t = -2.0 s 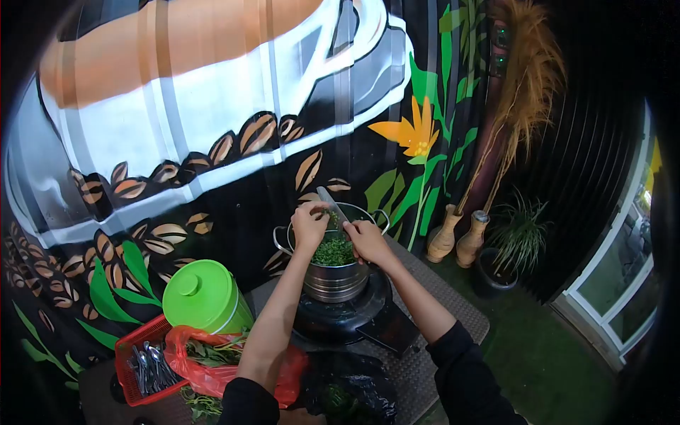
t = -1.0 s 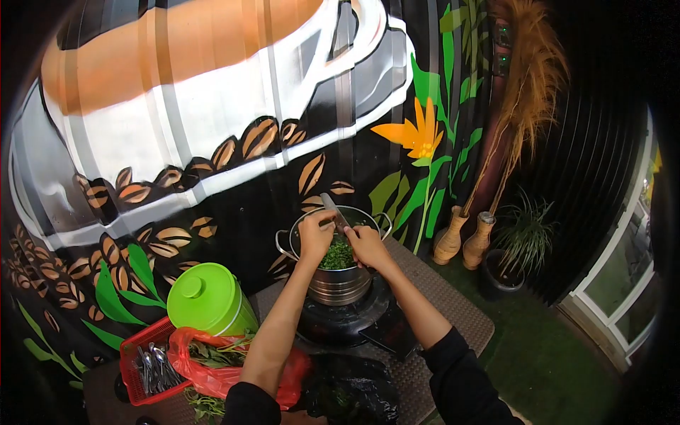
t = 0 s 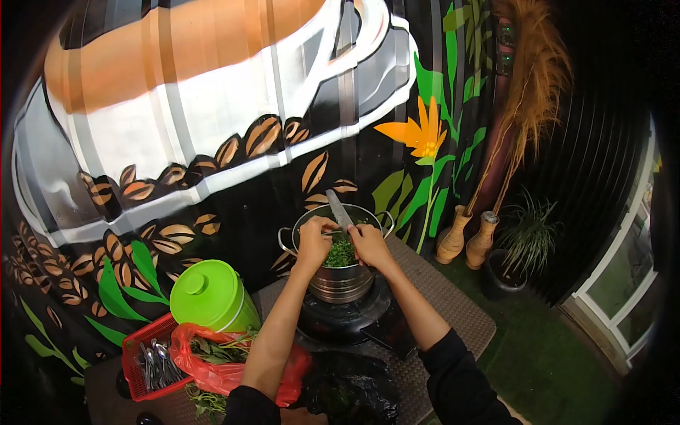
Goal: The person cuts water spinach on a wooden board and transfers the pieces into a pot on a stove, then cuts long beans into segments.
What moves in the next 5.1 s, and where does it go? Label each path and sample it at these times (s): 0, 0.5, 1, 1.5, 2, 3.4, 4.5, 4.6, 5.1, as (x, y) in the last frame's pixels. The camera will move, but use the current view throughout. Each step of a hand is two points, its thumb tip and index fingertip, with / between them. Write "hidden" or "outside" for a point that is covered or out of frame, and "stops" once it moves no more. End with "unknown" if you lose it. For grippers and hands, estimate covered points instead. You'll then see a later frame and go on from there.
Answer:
kitchen knife with black handle: (343, 216) (342, 218) (341, 218) (342, 216) (328, 263) outside outside stops
long leafy water spinach stalk: hidden hidden hidden hidden hidden hidden (187, 406) (174, 406) (162, 410)
left hand: (328, 228)/(334, 223) (331, 233)/(331, 229) (330, 232)/(330, 225) (328, 234)/(327, 229) (279, 341)/(274, 336) (238, 404)/(242, 403) (200, 406)/(204, 402) (193, 409)/(195, 405) (181, 404)/(186, 400)
right hand: (350, 224)/(352, 237) (350, 223)/(353, 239) (349, 224)/(352, 240) (347, 224)/(355, 233) (338, 287)/(349, 291) outside outside stops

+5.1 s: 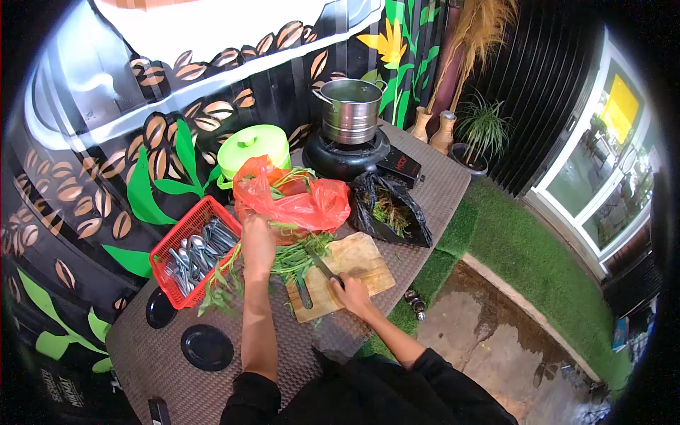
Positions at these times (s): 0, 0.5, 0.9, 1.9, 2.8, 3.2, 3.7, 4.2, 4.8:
kitchen knife with black handle: (324, 269) (350, 259) (403, 228) (356, 251) (342, 260) (352, 257) (360, 261) (362, 259) (367, 260)
long leafy water spinach stalk: (240, 249) (284, 240) (347, 253) (336, 289) (343, 297) (335, 297) (339, 295) (350, 294) (356, 296)
left hand: (266, 221)/(270, 217) (298, 226)/(299, 220) (350, 240)/(355, 236) (350, 273)/(357, 275) (348, 267)/(354, 270) (341, 267)/(345, 267) (344, 263)/(344, 253) (355, 257)/(351, 245) (358, 260)/(353, 251)
right hand: (335, 276)/(342, 279) (362, 267)/(355, 279) (408, 250)/(400, 254) (369, 269)/(372, 252) (358, 275)/(359, 261) (364, 259)/(363, 270) (368, 263)/(361, 273) (376, 269)/(370, 283) (381, 269)/(378, 290)

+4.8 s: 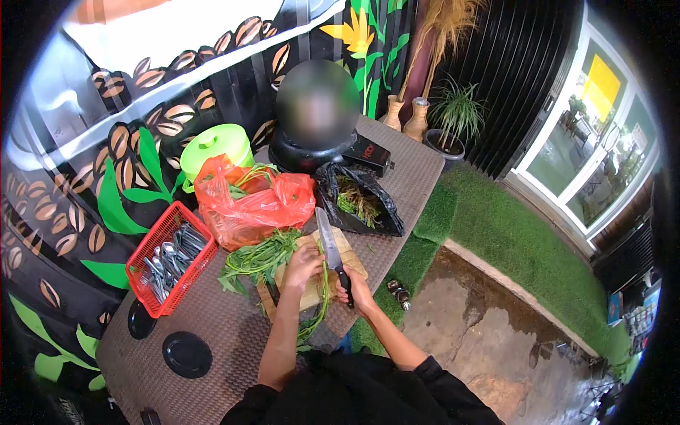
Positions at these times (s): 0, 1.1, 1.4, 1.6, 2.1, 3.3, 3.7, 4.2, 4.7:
kitchen knife with black handle: (333, 254) (335, 255) (349, 247) (333, 252) (335, 254) (328, 252) (325, 251) (322, 257) (325, 256)
long leafy water spinach stalk: (325, 292) (320, 292) (320, 292) (320, 290) (319, 289) (314, 293) (319, 295) (325, 303) (314, 303)
left hand: (324, 254)/(319, 245) (321, 253)/(321, 247) (324, 253)/(322, 248) (326, 248)/(322, 241) (322, 250)/(320, 244) (313, 252)/(315, 246) (317, 257)/(320, 252) (315, 263)/(313, 258) (309, 256)/(304, 251)
right hand: (348, 262)/(346, 284) (347, 266)/(332, 267) (359, 258)/(353, 273) (348, 263)/(346, 285) (348, 263)/(345, 281) (337, 268)/(329, 274) (335, 266)/(326, 269) (332, 267)/(329, 264) (336, 266)/(332, 272)

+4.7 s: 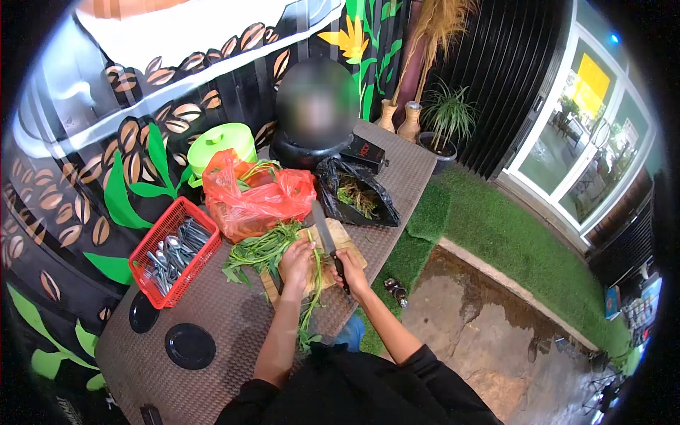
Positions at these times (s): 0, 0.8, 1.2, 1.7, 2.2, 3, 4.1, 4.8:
long leafy water spinach stalk: (318, 287) (324, 279) (325, 278) (331, 279) (323, 282) (323, 289) (324, 277) (332, 273)
left hand: (313, 241)/(308, 238) (325, 235)/(321, 225) (322, 234)/(317, 227) (322, 242)/(320, 237) (313, 242)/(308, 235) (315, 245)/(311, 240) (311, 237)/(304, 235) (325, 248)/(322, 240)
right hand: (338, 250)/(334, 256) (348, 253)/(341, 271) (345, 255)/(342, 274) (341, 255)/(338, 248) (341, 252)/(338, 244) (332, 257)/(334, 254) (338, 259)/(333, 269) (346, 255)/(337, 257)

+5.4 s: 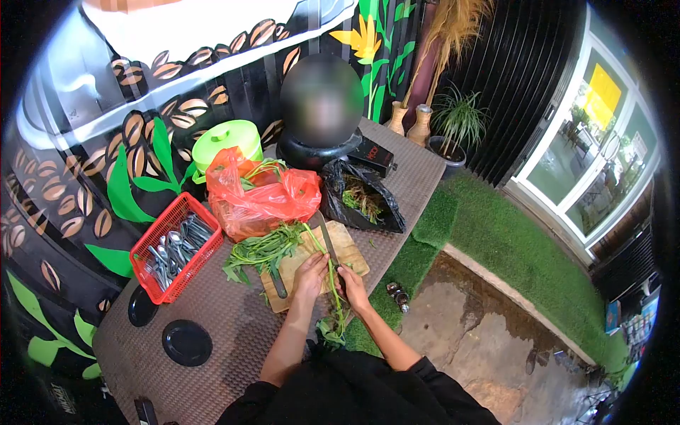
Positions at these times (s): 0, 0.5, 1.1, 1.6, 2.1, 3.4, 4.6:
kitchen knife with black handle: (330, 250) (329, 245) (325, 250) (332, 256) (332, 256) (315, 248) (330, 253)
long leafy water spinach stalk: (331, 277) (329, 276) (330, 272) (335, 272) (335, 273) (321, 267) (329, 267)
left hand: (325, 255)/(323, 249) (318, 251)/(314, 248) (317, 254)/(306, 247) (321, 253)/(316, 244) (324, 255)/(321, 246) (309, 253)/(300, 244) (319, 254)/(316, 249)
right hand: (340, 267)/(333, 265) (338, 255)/(332, 262) (338, 251)/(340, 269) (348, 267)/(339, 267) (347, 266)/(339, 265) (328, 249)/(329, 262) (346, 264)/(339, 270)

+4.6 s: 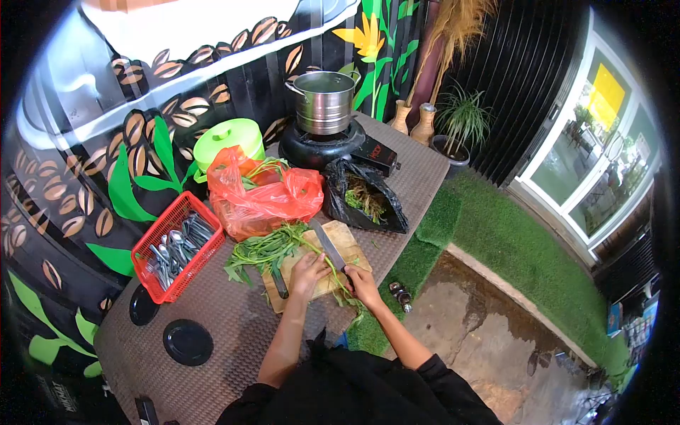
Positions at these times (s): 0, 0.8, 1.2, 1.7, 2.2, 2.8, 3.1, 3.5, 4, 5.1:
kitchen knife with black handle: (333, 254) (332, 253) (326, 256) (329, 235) (327, 256) (326, 257) (323, 257) (321, 244) (323, 254) (319, 243)
long leafy water spinach stalk: (331, 268) (332, 264) (326, 261) (315, 257) (321, 254) (322, 250) (319, 256) stops
left hand: (321, 254)/(318, 250) (327, 258)/(322, 252) (322, 256)/(317, 250) (313, 250)/(303, 242) (320, 252)/(313, 243) (323, 257)/(322, 245) (319, 257)/(317, 248) (311, 249)/(303, 245) stops
right hand: (348, 265)/(341, 271) (346, 268)/(344, 264) (336, 266)/(341, 264) (341, 246)/(342, 253) (346, 268)/(344, 260) (341, 269)/(339, 258) (336, 268)/(338, 258) (336, 254)/(337, 260) (339, 268)/(338, 267) (334, 249)/(336, 245)

